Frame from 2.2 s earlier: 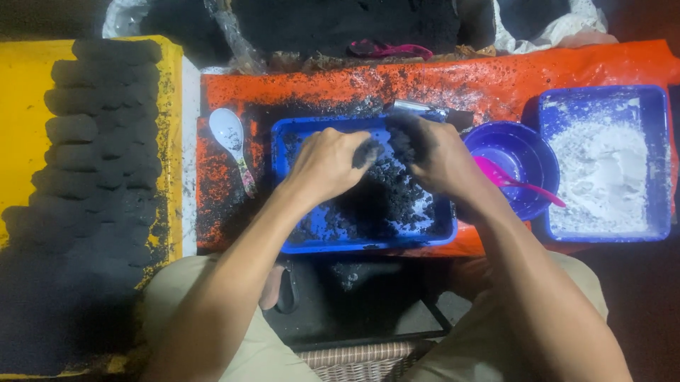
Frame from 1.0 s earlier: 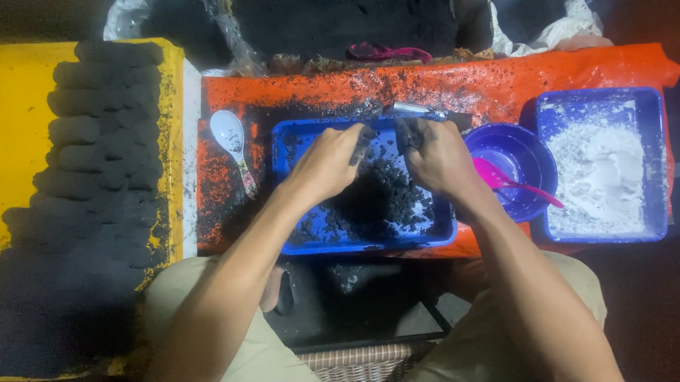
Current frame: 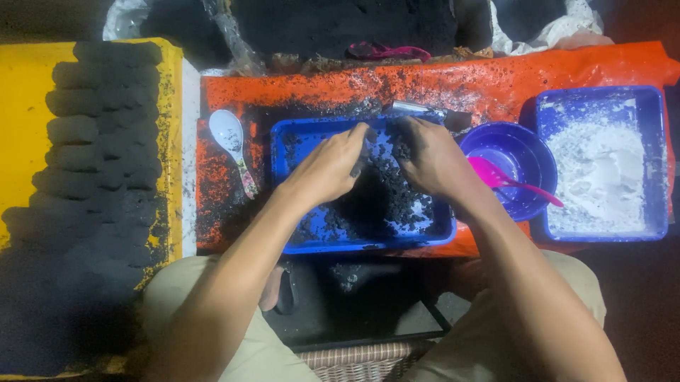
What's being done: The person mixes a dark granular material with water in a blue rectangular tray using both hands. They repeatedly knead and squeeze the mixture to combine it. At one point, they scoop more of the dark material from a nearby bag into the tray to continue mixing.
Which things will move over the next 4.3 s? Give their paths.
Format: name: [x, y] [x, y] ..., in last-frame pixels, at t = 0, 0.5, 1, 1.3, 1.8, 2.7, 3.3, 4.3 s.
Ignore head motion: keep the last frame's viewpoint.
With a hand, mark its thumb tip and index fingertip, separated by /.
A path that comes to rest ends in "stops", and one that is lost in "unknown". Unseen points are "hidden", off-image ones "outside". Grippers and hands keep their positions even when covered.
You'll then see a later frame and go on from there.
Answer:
left hand: [349, 176]/[363, 130] [359, 168]/[366, 130] [347, 165]/[357, 148] [355, 151]/[357, 147] [347, 153]/[348, 158] [360, 161]/[354, 158] [343, 171]/[352, 167] [340, 168]/[357, 151]
right hand: [404, 157]/[391, 132] [395, 170]/[381, 149] [404, 165]/[392, 146] [401, 156]/[394, 146] [396, 152]/[397, 148] [400, 178]/[399, 141] [402, 163]/[397, 157] [394, 175]/[388, 164]

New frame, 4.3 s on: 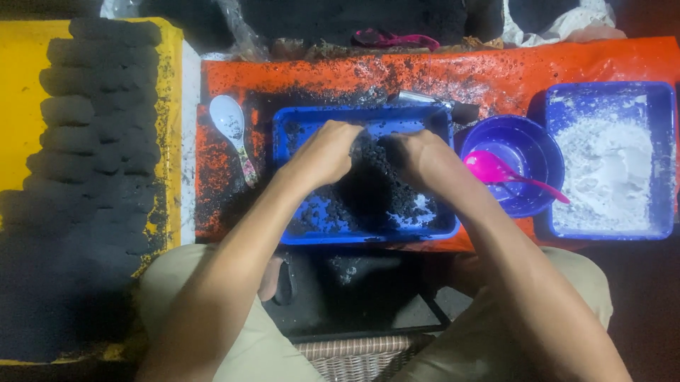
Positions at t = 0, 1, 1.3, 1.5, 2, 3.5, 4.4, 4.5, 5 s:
dark granular mixture: [374, 184] [362, 180] [365, 183] [364, 182] [358, 184] [373, 183] [383, 181] stops
left hand: [344, 156]/[362, 139] [348, 196]/[352, 172] [357, 194]/[346, 162] [351, 225]/[351, 160] [344, 192]/[352, 167] [338, 152]/[367, 127] [354, 142]/[355, 142] [357, 146]/[364, 127] [346, 140]/[364, 117]
right hand: [398, 166]/[392, 154] [378, 194]/[367, 164] [395, 217]/[380, 158] [390, 231]/[369, 163] [372, 194]/[362, 177] [393, 144]/[392, 130] [402, 129]/[399, 113] [408, 123]/[407, 113] [406, 129]/[405, 108]

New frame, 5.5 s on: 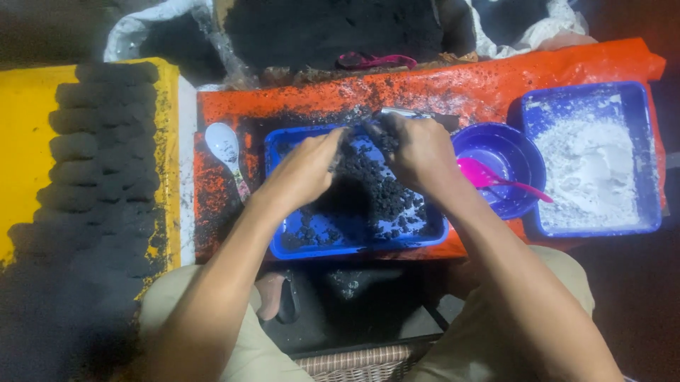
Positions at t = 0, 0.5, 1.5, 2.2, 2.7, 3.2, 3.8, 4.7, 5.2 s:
dark granular mixture: [367, 187] [365, 186] [363, 187] [361, 193] [355, 193] [354, 191] [351, 199] [363, 187] [358, 182]
left hand: [320, 176]/[339, 136] [317, 173]/[333, 130] [329, 164]/[338, 155] [324, 180]/[341, 161] [353, 231]/[333, 170] [343, 208]/[347, 175] [343, 227]/[333, 174] [338, 192]/[348, 175] [330, 178]/[340, 158]
right hand: [392, 153]/[382, 126] [384, 157]/[380, 139] [384, 157]/[385, 152] [387, 173]/[376, 155] [370, 203]/[366, 158] [361, 203]/[356, 177] [371, 231]/[361, 169] [381, 200]/[369, 159] [378, 183]/[369, 153]

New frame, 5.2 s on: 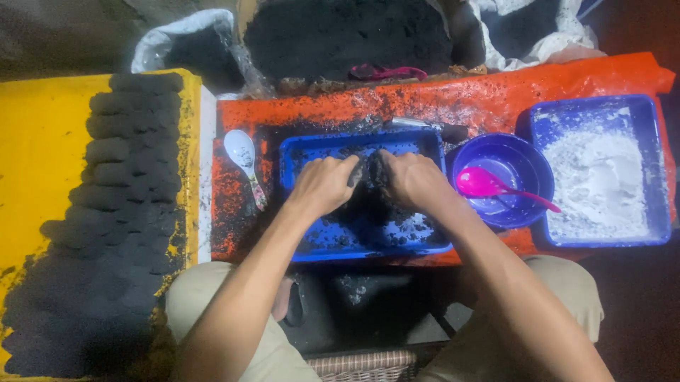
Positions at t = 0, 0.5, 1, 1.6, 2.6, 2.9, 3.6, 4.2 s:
charcoal-stained pink scoop: [385, 72] [385, 72] [385, 72] [379, 68] [376, 33] [358, 36] [336, 23] [323, 59]
dark granular mixture: [370, 188] [369, 189] [370, 198] [365, 194] [377, 200] stops
left hand: [344, 183]/[353, 165] [342, 176]/[352, 163] [335, 194]/[350, 171] [344, 183]/[343, 185] [348, 178]/[350, 181] stops
right hand: [389, 189]/[381, 160] [393, 185]/[382, 165] [402, 178]/[391, 158] [404, 91]/[399, 84] [382, 24]/[390, 31] [364, 35]/[369, 36] [348, 29]/[353, 27] [335, 41]/[344, 42]

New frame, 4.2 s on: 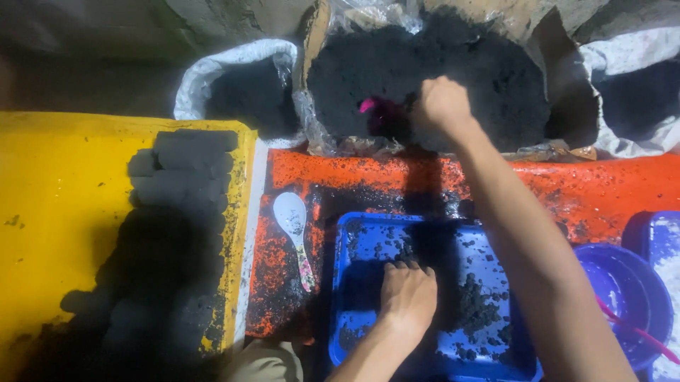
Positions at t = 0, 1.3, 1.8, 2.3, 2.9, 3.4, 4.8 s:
charcoal-stained pink scoop: [394, 110] [490, 264] [515, 318] [510, 315] [528, 307] [516, 151] [495, 167]
dark granular mixture: [446, 300] [446, 300] [446, 300] [446, 300] [444, 299] [427, 284] [428, 283]
left hand: [423, 285]/[421, 279] [390, 274]/[387, 276] [428, 330]/[416, 302] [431, 339]/[415, 305] [457, 351]/[425, 299] [453, 321]/[421, 274] [433, 333]/[431, 299]
right hand: [421, 104]/[429, 103] [525, 276]/[527, 268] [534, 335]/[528, 317] [534, 342]/[529, 323] [549, 324]/[541, 307] [528, 165]/[547, 162] [446, 342]/[440, 290]

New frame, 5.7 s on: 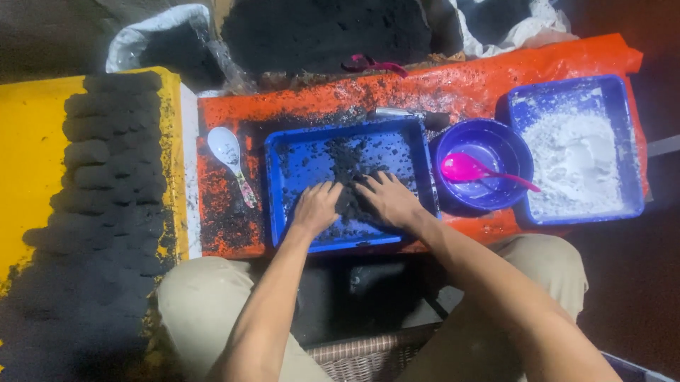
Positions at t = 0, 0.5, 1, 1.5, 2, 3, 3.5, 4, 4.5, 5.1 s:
dark granular mixture: [353, 193] [356, 185] [353, 183] [354, 183] [350, 186] [349, 190] [352, 185] [356, 185] [352, 188] [356, 179]
left hand: [335, 206]/[342, 187] [333, 194]/[339, 165] [337, 178]/[337, 179] [335, 181]/[336, 188] [332, 185]/[341, 176] [335, 217]/[339, 174] [332, 191]/[331, 180] [329, 185]/[332, 173] [313, 189]/[325, 164] [329, 179]/[333, 151]
right hand: [366, 212]/[357, 186] [378, 191]/[366, 163] [375, 181]/[373, 170] [370, 177]/[371, 168] [373, 185]/[365, 168] [367, 215]/[353, 181] [367, 183]/[370, 168] [379, 176]/[375, 163] [371, 173]/[367, 142] [372, 154]/[369, 150]

